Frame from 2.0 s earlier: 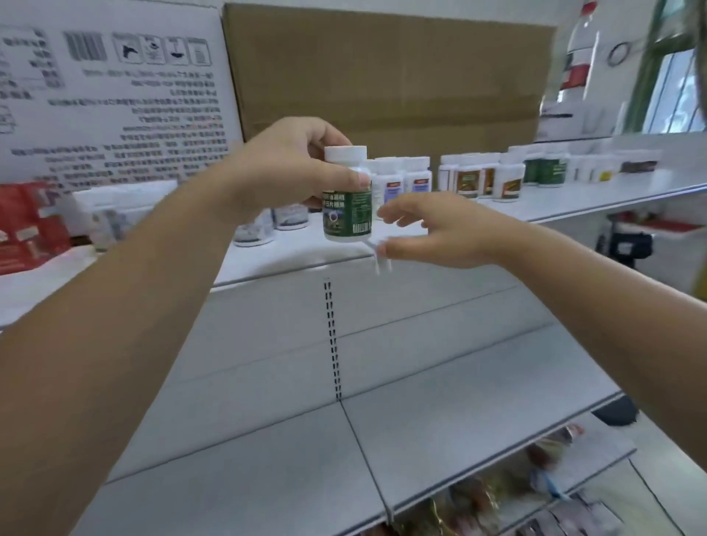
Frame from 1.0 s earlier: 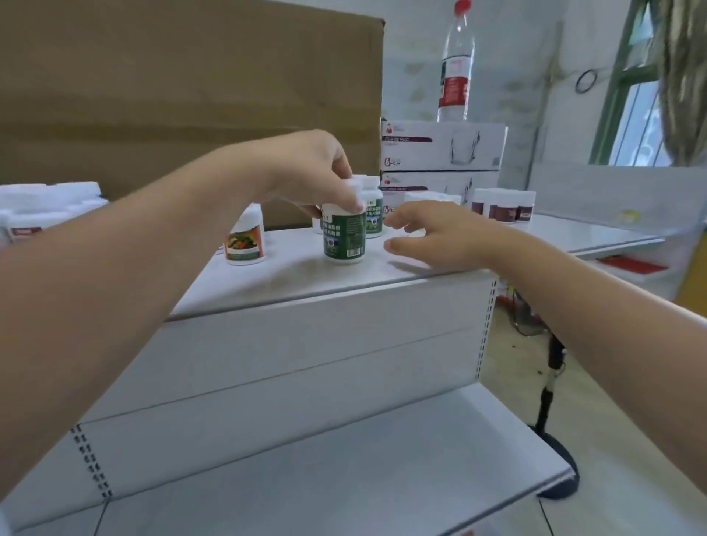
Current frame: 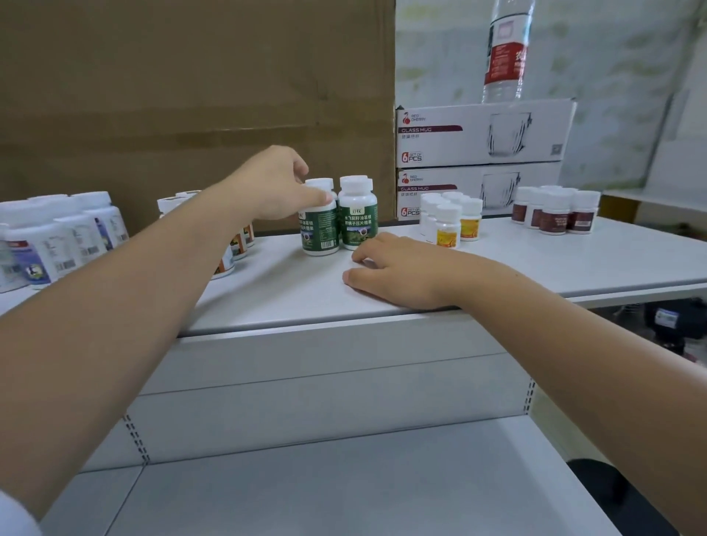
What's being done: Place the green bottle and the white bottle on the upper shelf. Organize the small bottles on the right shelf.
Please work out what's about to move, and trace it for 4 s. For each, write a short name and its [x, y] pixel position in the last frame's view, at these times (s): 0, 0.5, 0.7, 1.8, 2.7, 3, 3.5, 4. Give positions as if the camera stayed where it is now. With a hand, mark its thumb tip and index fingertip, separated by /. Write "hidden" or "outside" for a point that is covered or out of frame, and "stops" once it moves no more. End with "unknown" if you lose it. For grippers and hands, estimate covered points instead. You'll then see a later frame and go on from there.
left hand: [334, 194]/[308, 173] [434, 245]/[418, 235] [513, 246]/[490, 239] [570, 228]/[532, 196] [582, 219]/[541, 195] [572, 223]/[540, 195] [576, 221]/[536, 193] [567, 224]/[532, 195]
right hand: [341, 270]/[355, 270] [488, 248]/[473, 234] [597, 249]/[571, 233] [562, 180]/[550, 174] [573, 174]/[538, 183] [580, 162]/[542, 203] [576, 169]/[539, 198] [582, 162]/[538, 193]

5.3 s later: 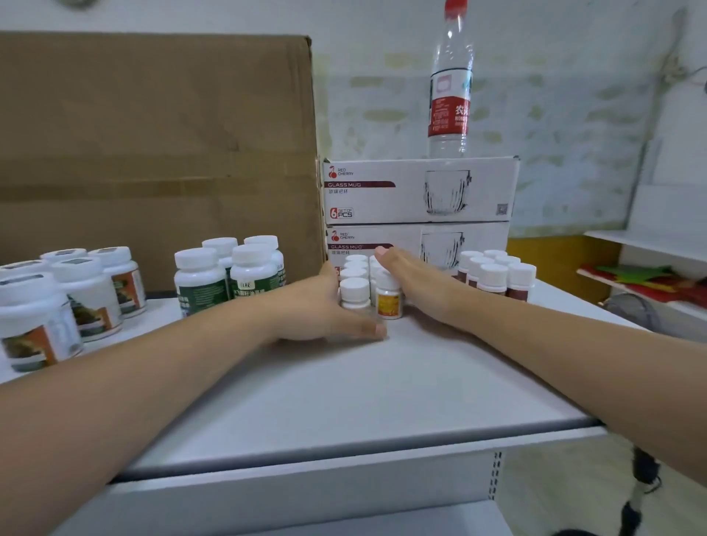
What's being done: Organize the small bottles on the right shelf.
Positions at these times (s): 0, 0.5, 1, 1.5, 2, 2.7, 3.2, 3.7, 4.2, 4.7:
left hand: [387, 329]/[378, 283] [406, 333]/[382, 275] [409, 331]/[391, 274] [404, 331]/[391, 277] [403, 330]/[394, 270] [408, 333]/[403, 276] [402, 333]/[411, 281] [390, 328]/[386, 265] [323, 283]/[274, 188] [242, 303]/[191, 243]
right hand: [370, 241]/[366, 263] [375, 242]/[373, 255] [383, 242]/[371, 265] [378, 243]/[370, 262] [372, 242]/[377, 246] [374, 244]/[375, 247] [377, 242]/[371, 255] [384, 224]/[381, 240] [369, 144]/[365, 161] [216, 226]/[290, 217]

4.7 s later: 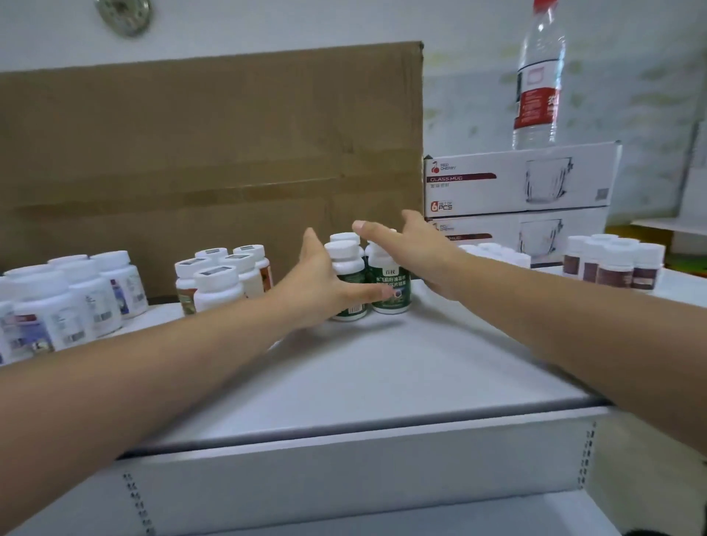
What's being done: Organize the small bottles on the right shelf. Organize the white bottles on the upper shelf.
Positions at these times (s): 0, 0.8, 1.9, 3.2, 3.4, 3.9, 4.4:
left hand: [386, 289]/[320, 238] [388, 292]/[369, 254] [376, 281]/[348, 248] [211, 292]/[175, 217] [199, 300]/[173, 236] [215, 323]/[195, 245] [223, 326]/[195, 245]
right hand: [356, 220]/[401, 212] [347, 238]/[363, 242] [363, 238]/[385, 229] [194, 198]/[244, 186] [180, 241]/[248, 202] [188, 290]/[243, 234] [187, 295]/[238, 241]

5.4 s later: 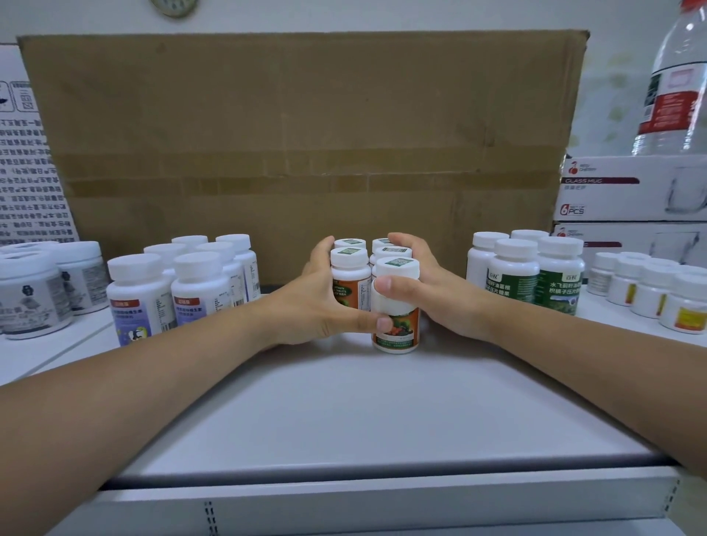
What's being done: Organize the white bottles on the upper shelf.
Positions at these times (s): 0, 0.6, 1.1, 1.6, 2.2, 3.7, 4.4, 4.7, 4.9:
left hand: [392, 327]/[337, 232] [388, 302]/[327, 186] [121, 290]/[151, 178] [149, 333]/[199, 252] [162, 341]/[208, 251] [166, 336]/[204, 249] [105, 309]/[152, 207] outside/[78, 169] outside
right hand: [377, 285]/[384, 230] [406, 184]/[402, 156] [136, 180]/[219, 157] [155, 284]/[235, 223] [165, 287]/[230, 224] [162, 291]/[231, 225] [158, 229]/[232, 190] [27, 140]/[165, 116] outside/[67, 106]

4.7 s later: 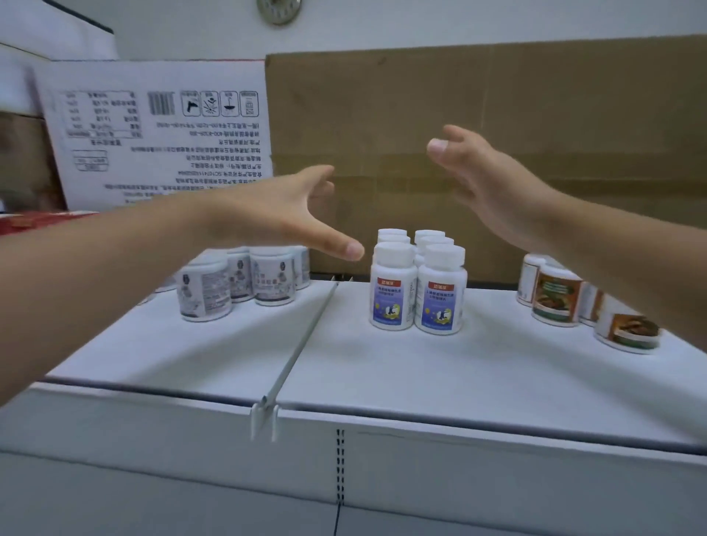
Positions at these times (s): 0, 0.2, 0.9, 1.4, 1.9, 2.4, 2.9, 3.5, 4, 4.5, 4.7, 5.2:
left hand: [363, 253]/[344, 168] [268, 243]/[279, 159] [203, 295]/[243, 233] [214, 291]/[253, 236] [223, 292]/[261, 237] [223, 293]/[261, 238] [224, 296]/[260, 239] [222, 296]/[259, 230] [226, 295]/[260, 234] [225, 299]/[258, 234] [216, 296]/[238, 221] [98, 251]/[142, 167]
right hand: [423, 148]/[427, 124] [329, 155]/[358, 116] [252, 253]/[306, 220] [245, 256]/[302, 217] [246, 238]/[301, 215] [250, 240]/[304, 217] [264, 240]/[309, 219] [253, 237]/[304, 216] [250, 239]/[301, 216] [257, 240]/[302, 215] [254, 233]/[302, 214] [246, 167]/[280, 159]

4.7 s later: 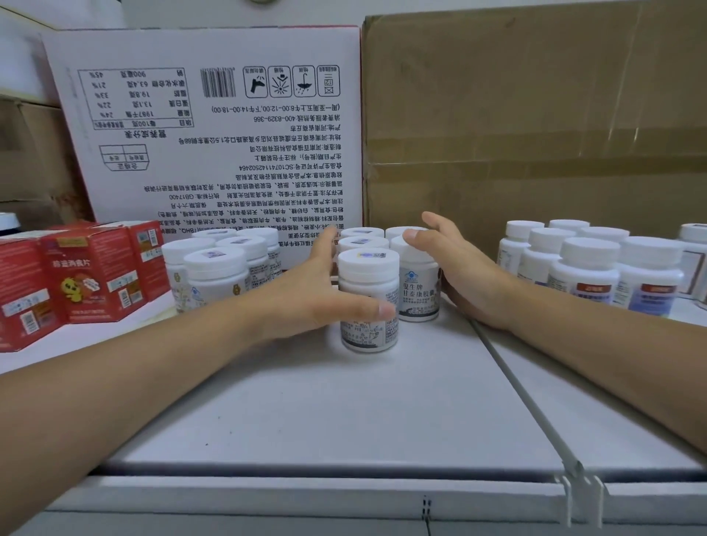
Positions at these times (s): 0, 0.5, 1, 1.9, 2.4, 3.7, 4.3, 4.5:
left hand: [388, 320]/[346, 221] [290, 279]/[258, 158] [178, 318]/[160, 205] [192, 303]/[200, 215] [197, 307]/[197, 212] [187, 305]/[197, 213] [192, 304]/[191, 215] [209, 310]/[194, 217]
right hand: [399, 236]/[412, 208] [410, 152]/[418, 142] [194, 177]/[242, 179] [249, 220]/[197, 249] [244, 212]/[242, 223] [241, 207]/[238, 221] [252, 207]/[237, 235] [250, 207]/[237, 233]

